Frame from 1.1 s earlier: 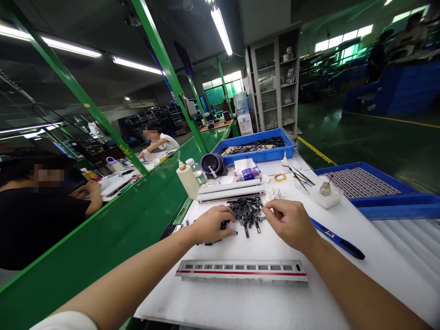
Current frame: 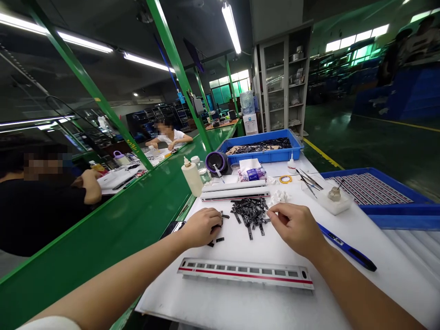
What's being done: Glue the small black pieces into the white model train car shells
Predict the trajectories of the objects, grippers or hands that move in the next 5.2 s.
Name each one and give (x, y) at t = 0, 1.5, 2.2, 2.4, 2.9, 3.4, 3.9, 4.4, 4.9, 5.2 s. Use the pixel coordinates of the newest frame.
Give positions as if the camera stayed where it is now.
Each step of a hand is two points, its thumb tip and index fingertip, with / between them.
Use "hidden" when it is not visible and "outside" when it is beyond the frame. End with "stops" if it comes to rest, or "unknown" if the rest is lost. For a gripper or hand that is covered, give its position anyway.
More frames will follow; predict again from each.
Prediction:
left hand: (220, 228)/(222, 228) (215, 240)/(223, 222) (220, 233)/(225, 223) (226, 236)/(229, 226) (202, 229)/(207, 228) (199, 230)/(195, 214) (205, 229)/(201, 210) (209, 238)/(206, 212) (219, 228)/(222, 222) (223, 233)/(223, 213)

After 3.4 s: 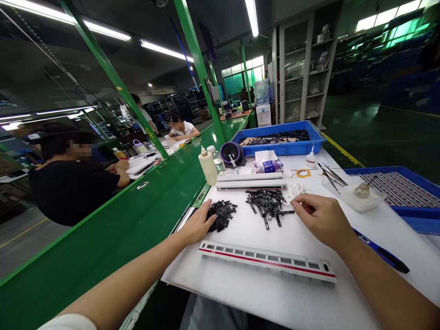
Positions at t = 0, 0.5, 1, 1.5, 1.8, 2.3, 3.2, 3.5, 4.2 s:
pile of small black plastic pieces: (221, 214) (224, 212) (224, 212) (226, 212) (230, 212) (228, 212) hidden hidden (227, 206)
left hand: (215, 214)/(210, 200) (221, 214)/(217, 197) (225, 223)/(221, 198) (234, 214)/(236, 209) (238, 219)/(238, 201) (235, 212)/(238, 212) (237, 211)/(237, 212) (235, 213)/(233, 215) (239, 216)/(235, 218)
right hand: (293, 204)/(293, 209) (292, 204)/(292, 209) (293, 203)/(293, 209) (292, 203)/(292, 209) (291, 203)/(291, 209) (292, 205)/(291, 210) (313, 195)/(310, 200) stops

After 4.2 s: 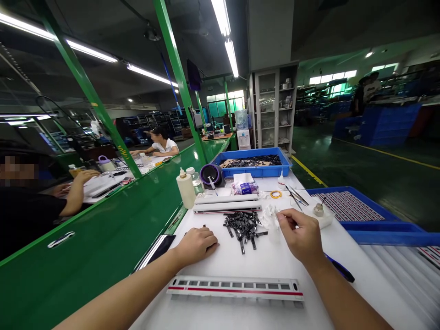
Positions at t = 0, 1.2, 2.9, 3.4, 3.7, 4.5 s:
pile of small black plastic pieces: (205, 233) (204, 241) (204, 241) (198, 242) (195, 242) (197, 245)
left hand: (216, 243)/(213, 246) (216, 187)/(212, 196) unknown
right hand: (279, 216)/(279, 221) (282, 215)/(281, 221) (300, 204)/(297, 209) (296, 208)/(296, 212) stops

